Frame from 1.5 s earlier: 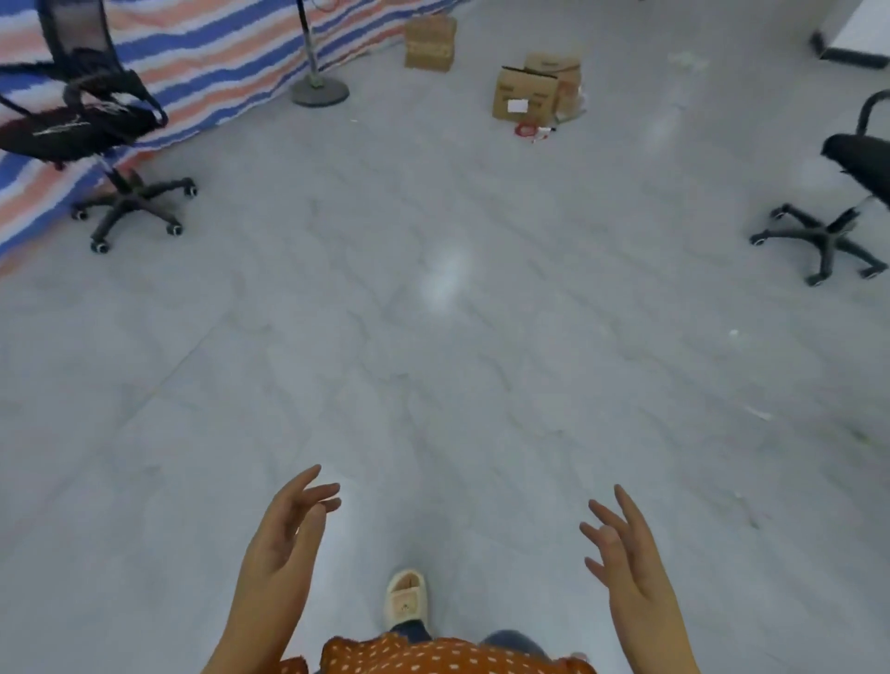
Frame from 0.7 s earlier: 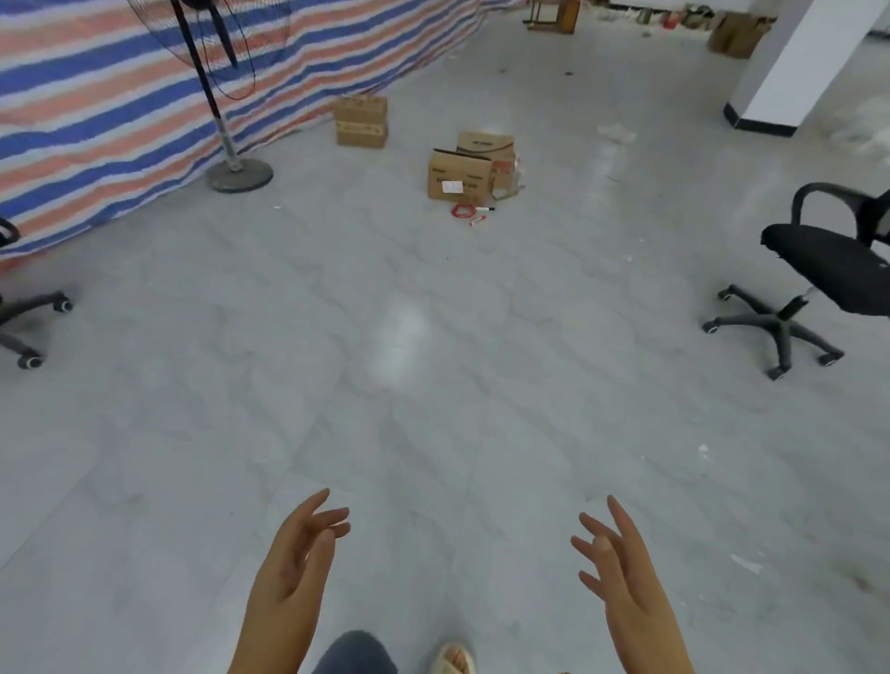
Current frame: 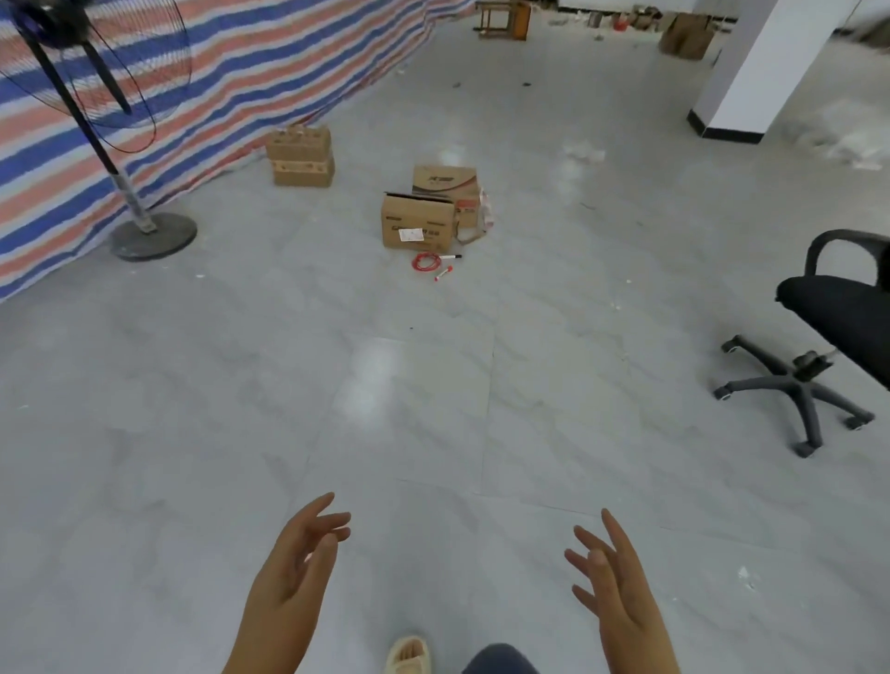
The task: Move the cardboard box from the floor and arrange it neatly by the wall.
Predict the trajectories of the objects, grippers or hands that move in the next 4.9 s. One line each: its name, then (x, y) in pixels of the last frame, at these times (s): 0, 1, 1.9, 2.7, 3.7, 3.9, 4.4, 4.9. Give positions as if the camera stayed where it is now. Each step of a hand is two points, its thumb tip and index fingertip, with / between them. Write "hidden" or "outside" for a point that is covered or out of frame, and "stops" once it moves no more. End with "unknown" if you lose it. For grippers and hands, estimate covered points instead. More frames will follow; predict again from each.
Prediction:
narrow brown cardboard box with loose flaps: (419, 222) (419, 222) (419, 222) (419, 222) (412, 218) (411, 221) (418, 182) (411, 107)
left hand: (327, 537)/(341, 496) (455, 211)/(460, 197) (469, 116)/(472, 103) (458, 82)/(456, 73) (441, 212)/(436, 222) (442, 216)/(438, 224) (434, 167)/(432, 176) (446, 80)/(441, 84)
right hand: (590, 543)/(592, 501) (580, 211)/(581, 201) (553, 110)/(550, 109) (511, 65)/(506, 71) (444, 198)/(442, 203) (443, 205)/(439, 208) (428, 144)/(421, 151) (434, 57)/(422, 77)

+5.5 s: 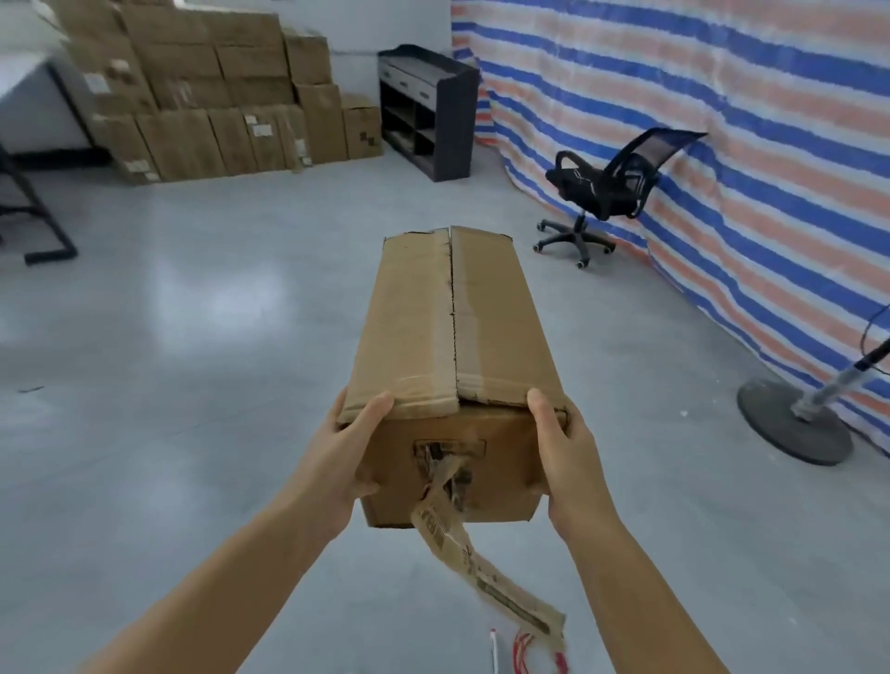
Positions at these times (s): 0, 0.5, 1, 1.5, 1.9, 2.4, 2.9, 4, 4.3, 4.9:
narrow brown cardboard box with loose flaps: (453, 372) (340, 291) (336, 191) (294, 139) (273, 99) (277, 71) (262, 54) (218, 9) outside outside
left hand: (383, 387)/(375, 376) (273, 273)/(267, 270) (296, 164)/(291, 169) (259, 113)/(255, 117) (241, 74)/(237, 77) (257, 57)/(254, 57) (241, 40)/(240, 41) (202, 1)/(195, 3) outside outside
right hand: (527, 384)/(526, 381) (383, 269)/(387, 276) (370, 161)/(372, 172) (319, 112)/(321, 118) (296, 80)/(298, 86) (298, 54)/(297, 59) (278, 39)/(279, 44) outside/(238, 6) outside outside

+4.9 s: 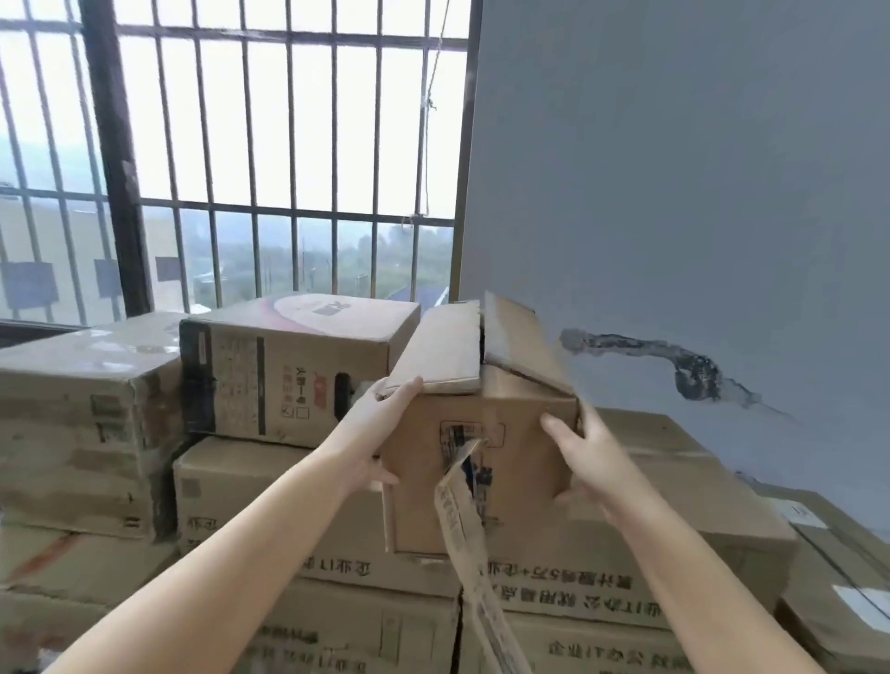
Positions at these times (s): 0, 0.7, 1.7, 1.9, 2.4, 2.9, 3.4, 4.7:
narrow brown cardboard box with loose flaps: (477, 424) (450, 392) (433, 460) (433, 460) hidden hidden hidden hidden
left hand: (420, 374)/(399, 376) (396, 379)/(373, 338) outside outside unknown
right hand: (542, 409)/(565, 383) (496, 394)/(517, 359) outside outside unknown

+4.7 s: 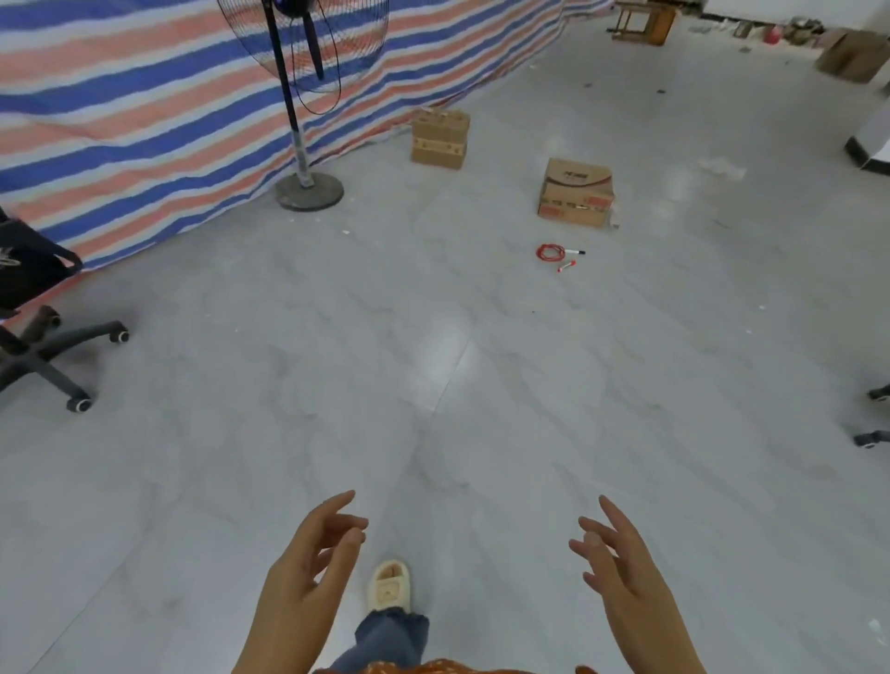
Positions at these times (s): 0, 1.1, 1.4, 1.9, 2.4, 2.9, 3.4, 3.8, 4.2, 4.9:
wide cardboard box with red and black print: (577, 192) (577, 192) (577, 192) (577, 192) (577, 192) (577, 192) (577, 192) (577, 192) (570, 190) (604, 125)
left hand: (355, 544)/(370, 511) (509, 172)/(524, 150) (532, 118)/(546, 103) (600, 106)/(606, 98) (646, 89)/(648, 82) (650, 56)/(652, 50) (648, 91)/(643, 89) (617, 159)/(610, 166) (600, 198)/(599, 202) (629, 122)/(626, 124)
right hand: (583, 541)/(593, 500) (613, 190)/(620, 183) (619, 151)/(625, 146) (674, 121)/(679, 129) (718, 98)/(723, 92) (712, 44)/(710, 49) (672, 69)/(665, 70) (623, 139)/(617, 142) (599, 172)/(596, 177) (617, 97)/(617, 99)

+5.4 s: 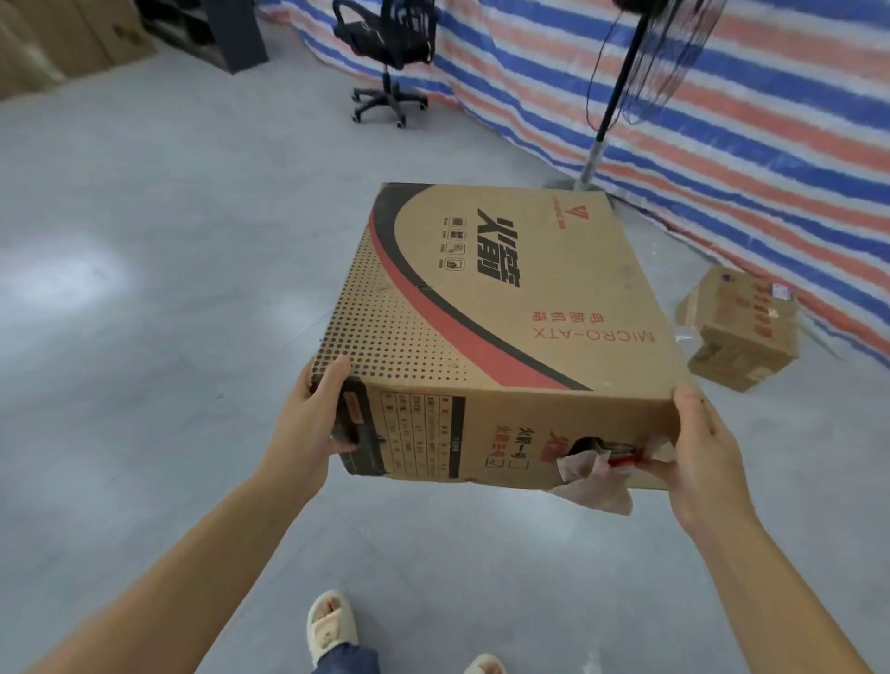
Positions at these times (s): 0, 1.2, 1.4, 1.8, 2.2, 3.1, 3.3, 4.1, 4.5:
wide cardboard box with red and black print: (498, 331) (47, 136) (59, 106) (36, 69) outside outside outside outside outside
left hand: (336, 355)/(342, 351) outside outside outside outside outside outside outside outside
right hand: (672, 384)/(651, 375) (166, 101)/(169, 111) (169, 67)/(166, 80) (127, 35)/(129, 45) outside outside outside outside outside

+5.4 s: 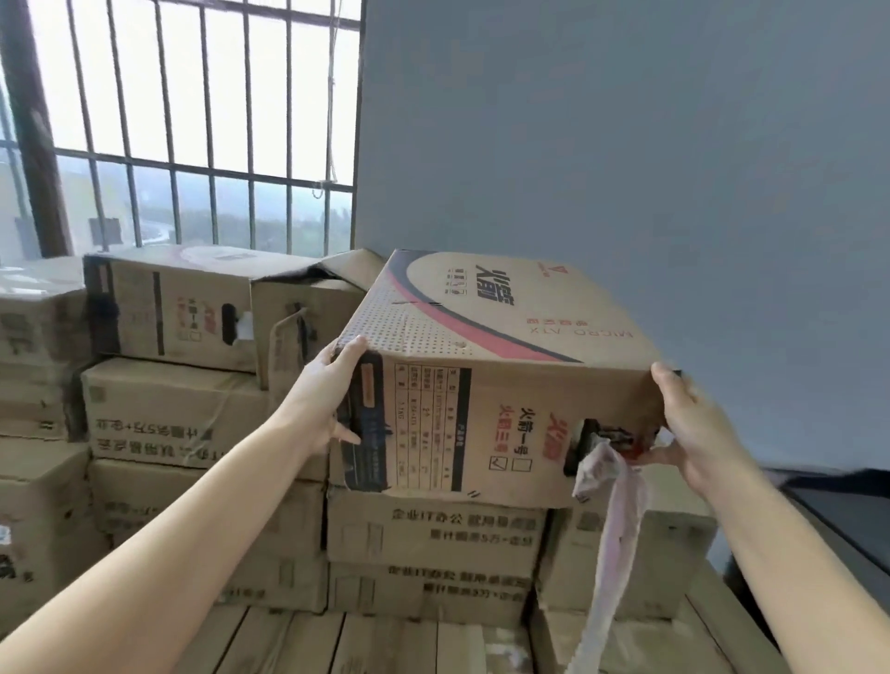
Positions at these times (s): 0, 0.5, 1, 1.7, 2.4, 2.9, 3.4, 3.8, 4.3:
wide cardboard box with red and black print: (501, 378) (468, 344) (464, 335) (471, 340) (471, 340) hidden hidden hidden hidden
left hand: (362, 334)/(365, 335) (401, 352)/(370, 314) (405, 375)/(394, 330) (366, 505)/(364, 473) (313, 660)/(332, 630) outside unknown
right hand: (650, 360)/(635, 372) (546, 348)/(556, 347) (541, 338)/(549, 336) (543, 509)/(540, 474) outside outside unknown

